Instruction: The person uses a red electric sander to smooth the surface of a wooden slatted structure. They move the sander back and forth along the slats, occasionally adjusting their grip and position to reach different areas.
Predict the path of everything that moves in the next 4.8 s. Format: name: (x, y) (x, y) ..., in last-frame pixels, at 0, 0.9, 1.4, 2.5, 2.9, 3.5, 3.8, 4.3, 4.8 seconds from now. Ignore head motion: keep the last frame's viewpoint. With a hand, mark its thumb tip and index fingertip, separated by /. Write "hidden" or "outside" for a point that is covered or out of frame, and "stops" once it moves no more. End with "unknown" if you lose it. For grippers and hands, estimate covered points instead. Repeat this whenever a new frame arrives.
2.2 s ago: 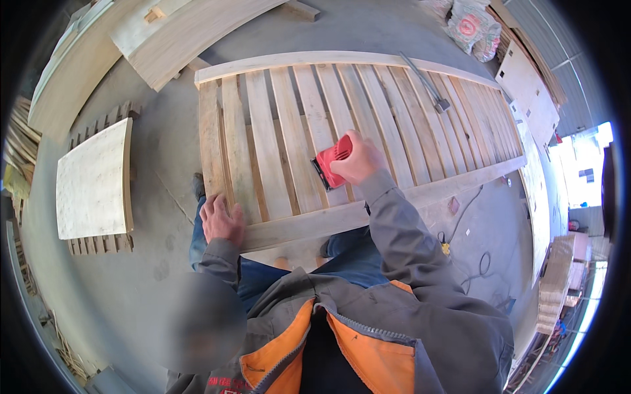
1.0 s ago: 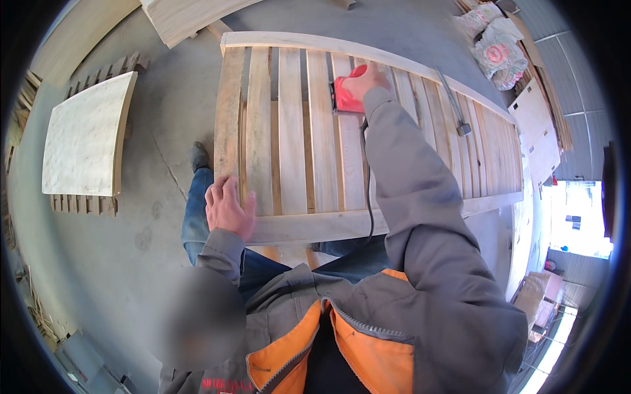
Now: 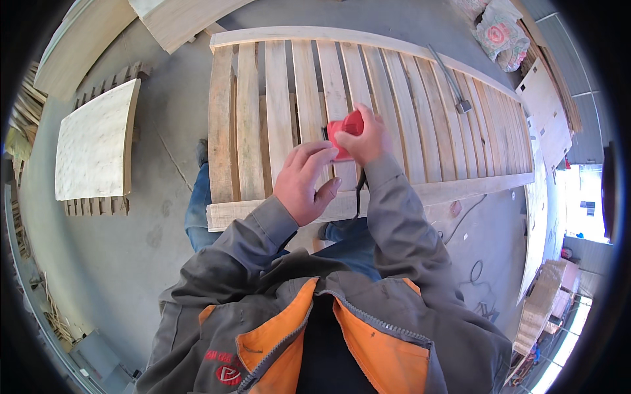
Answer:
red electric sander: (344, 136) (342, 138) (284, 161) (274, 58) (285, 93) (281, 146) (257, 159) (242, 102) (242, 77)
left hand: (330, 182)/(332, 152) (302, 201)/(298, 176) (300, 176)/(291, 142) (288, 29)/(287, 25) (300, 73)/(297, 61) (301, 137)/(296, 113) (269, 147)/(259, 123) (257, 84)/(251, 68) (258, 47)/(253, 39)
right hand: (341, 133)/(358, 103) (336, 136)/(356, 107) (281, 156)/(288, 128) (272, 48)/(277, 38) (281, 81)/(290, 71) (271, 136)/(284, 108) (243, 159)/(246, 129) (232, 108)/(249, 79) (234, 71)/(250, 43)

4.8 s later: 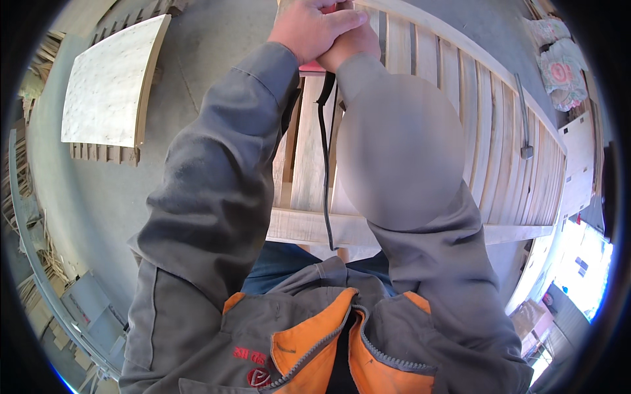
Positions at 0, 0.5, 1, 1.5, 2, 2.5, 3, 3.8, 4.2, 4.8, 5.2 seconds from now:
red electric sander: (319, 45) (319, 15) (327, 30) (314, 82) (306, 133) (294, 164) (307, 159) (309, 126) (311, 170) (307, 188) (319, 182)
left hand: (361, 16)/outside outside outside (353, 57)/(346, 34) (341, 127)/(339, 91) (265, 170)/(252, 132) (237, 264)/(232, 264) (210, 248)/(208, 249) (190, 209)/(190, 210) (329, 200)/(339, 166) (353, 199)/(363, 171)
right hand: (307, 33)/(337, 2) outside (317, 14)/outside (302, 69)/(335, 39) (296, 124)/(320, 91) (283, 166)/(318, 128) (294, 161)/(331, 120) (301, 143)/(334, 94) (300, 171)/(343, 134) (301, 171)/(332, 139) (309, 169)/(326, 137)

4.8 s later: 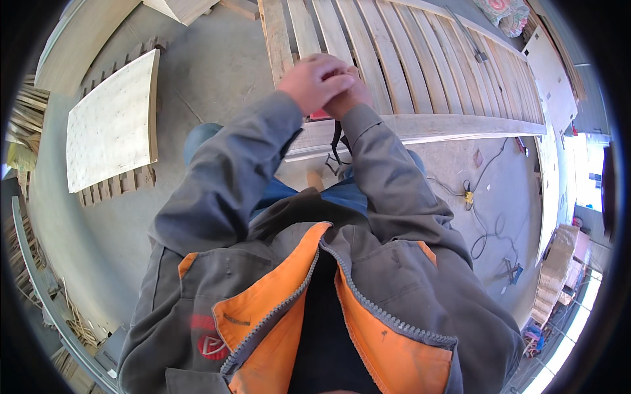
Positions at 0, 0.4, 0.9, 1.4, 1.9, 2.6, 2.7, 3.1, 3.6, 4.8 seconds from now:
red electric sander: (323, 97) (331, 94) (324, 72) (320, 47) (313, 26) (301, 2) (301, 1) (309, 18) (317, 61) (328, 95)
left hand: (342, 81)/(340, 64) (357, 82)/(356, 70) (351, 55)/(350, 41) (341, 26)/(342, 20) (332, 1)/(335, 0) outside outside outside (342, 44)/(344, 36) (352, 83)/(353, 70)
right hand: (316, 92)/(330, 69) (320, 94)/(325, 72) (318, 66)/(320, 46) (318, 43)/(317, 24) (310, 19)/(312, 3) outside outside (304, 12)/outside (313, 56)/(318, 40) (326, 89)/(326, 69)

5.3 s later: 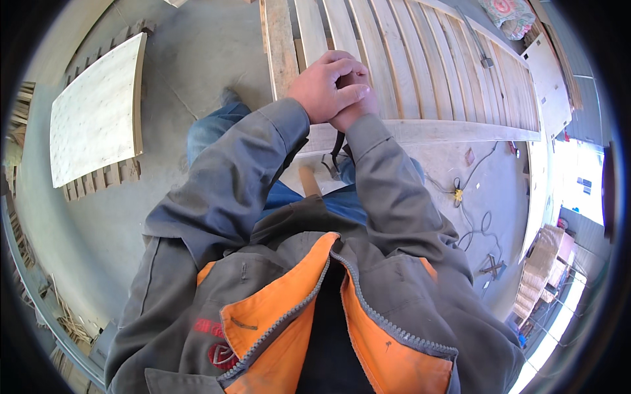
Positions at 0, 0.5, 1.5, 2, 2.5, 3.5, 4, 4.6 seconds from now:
red electric sander: (331, 97) (337, 90) (340, 101) (348, 91) (329, 97) (333, 88) (338, 100) (337, 86)
left hand: (362, 89)/(363, 72) (363, 83)/(366, 66) (367, 93)/(370, 74) (374, 84)/(377, 68) (350, 86)/(356, 68) (361, 81)/(365, 64) (365, 90)/(367, 72) (363, 77)/(365, 61)
right hand: (329, 90)/(329, 66) (330, 85)/(330, 60) (330, 91)/(332, 66) (329, 87)/(333, 66) (316, 93)/(321, 71) (330, 84)/(329, 66) (322, 86)/(323, 69) (324, 87)/(329, 63)

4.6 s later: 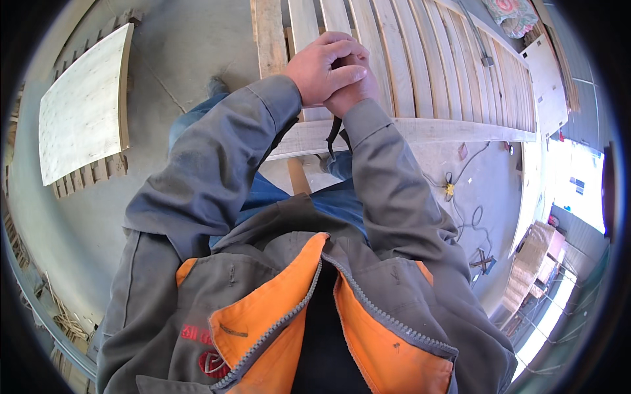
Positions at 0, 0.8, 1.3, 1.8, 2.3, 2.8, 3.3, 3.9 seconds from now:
red electric sander: (331, 83) (333, 82) (334, 74) (333, 92) (333, 94) (330, 82) (322, 19) outside
left hand: (360, 75)/(364, 57) (360, 76)/(367, 59) (362, 65)/(367, 51) (364, 90)/(372, 71) (360, 84)/(367, 70) (363, 76)/(363, 57) (351, 2)/outside outside
right hand: (317, 83)/(323, 56) (318, 77)/(323, 55) (319, 69)/(323, 47) (320, 92)/(324, 65) (319, 91)/(324, 67) (315, 76)/(320, 52) (308, 19)/outside outside

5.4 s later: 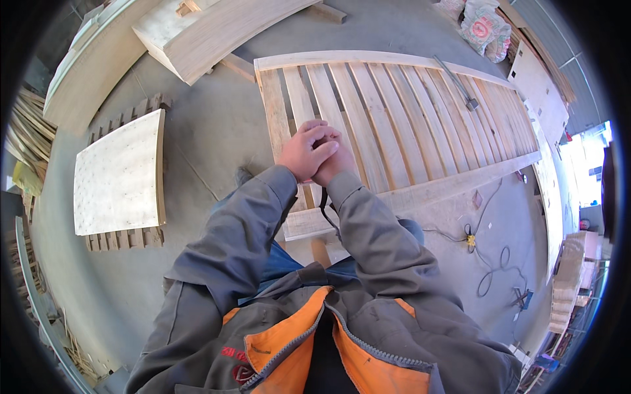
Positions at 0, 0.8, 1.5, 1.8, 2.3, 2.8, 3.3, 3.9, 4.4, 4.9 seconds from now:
red electric sander: (315, 163) (320, 165) (305, 118) (303, 106) (298, 86) (301, 92) (315, 133) (328, 172) (315, 144) (305, 112)
left hand: (331, 146)/(334, 135) (339, 153)/(340, 138) (324, 93)/(323, 88) (322, 79)/(322, 76) (318, 58)/(317, 57) (320, 65)/(318, 65) (334, 112)/(335, 106) (347, 160)/(347, 148) (335, 125)/(335, 115) (324, 89)/(325, 85)
right hand: (304, 157)/(306, 135) (308, 160)/(308, 145) (297, 112)/(299, 95) (294, 98)/(297, 80) (291, 72)/(295, 61) (294, 82)/(297, 68) (308, 128)/(310, 108) (318, 169)/(317, 150) (308, 138)/(306, 120) (298, 107)/(297, 92)

